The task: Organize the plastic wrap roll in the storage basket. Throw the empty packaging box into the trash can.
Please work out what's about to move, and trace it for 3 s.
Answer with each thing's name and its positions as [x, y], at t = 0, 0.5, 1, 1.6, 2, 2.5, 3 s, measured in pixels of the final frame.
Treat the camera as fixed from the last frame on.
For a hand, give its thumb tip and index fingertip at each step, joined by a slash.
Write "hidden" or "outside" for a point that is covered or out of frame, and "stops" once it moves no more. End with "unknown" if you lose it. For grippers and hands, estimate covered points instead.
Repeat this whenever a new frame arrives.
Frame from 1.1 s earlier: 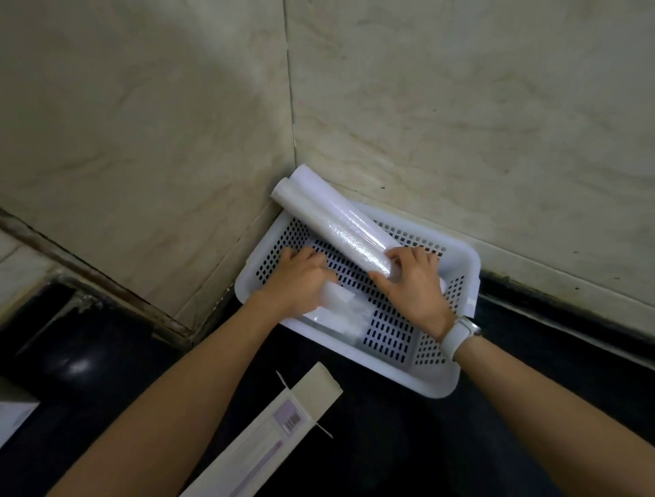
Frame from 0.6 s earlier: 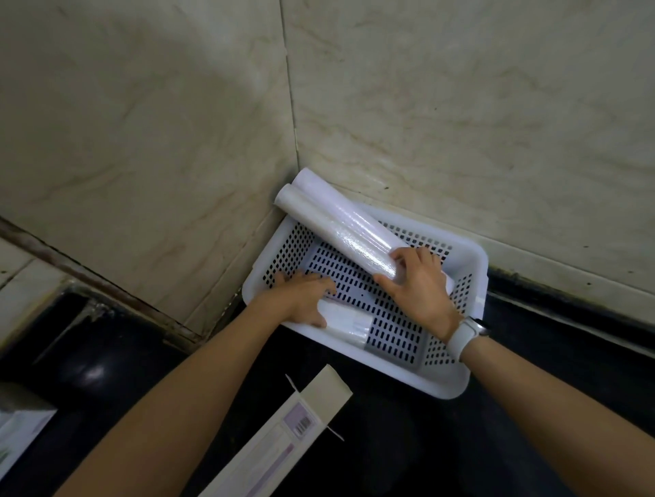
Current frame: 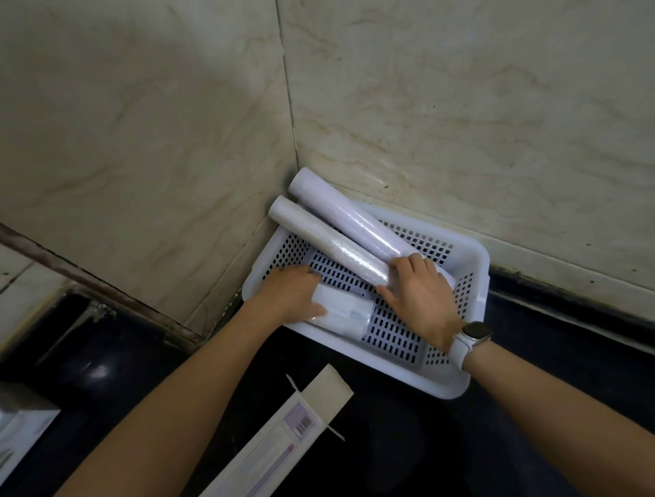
clear plastic wrap roll: [340, 248] [345, 251] [366, 250] [366, 250] [366, 250] hidden hidden
purple and white packaging box: [268, 451] [268, 451] [268, 451] [305, 486] outside hidden hidden
left hand: [325, 305]/[319, 279] [328, 306]/[322, 279] [343, 458]/[321, 399] outside/[258, 494] outside unknown
right hand: [375, 284]/[390, 261] [384, 287]/[390, 262] [414, 471]/[403, 432] outside unknown

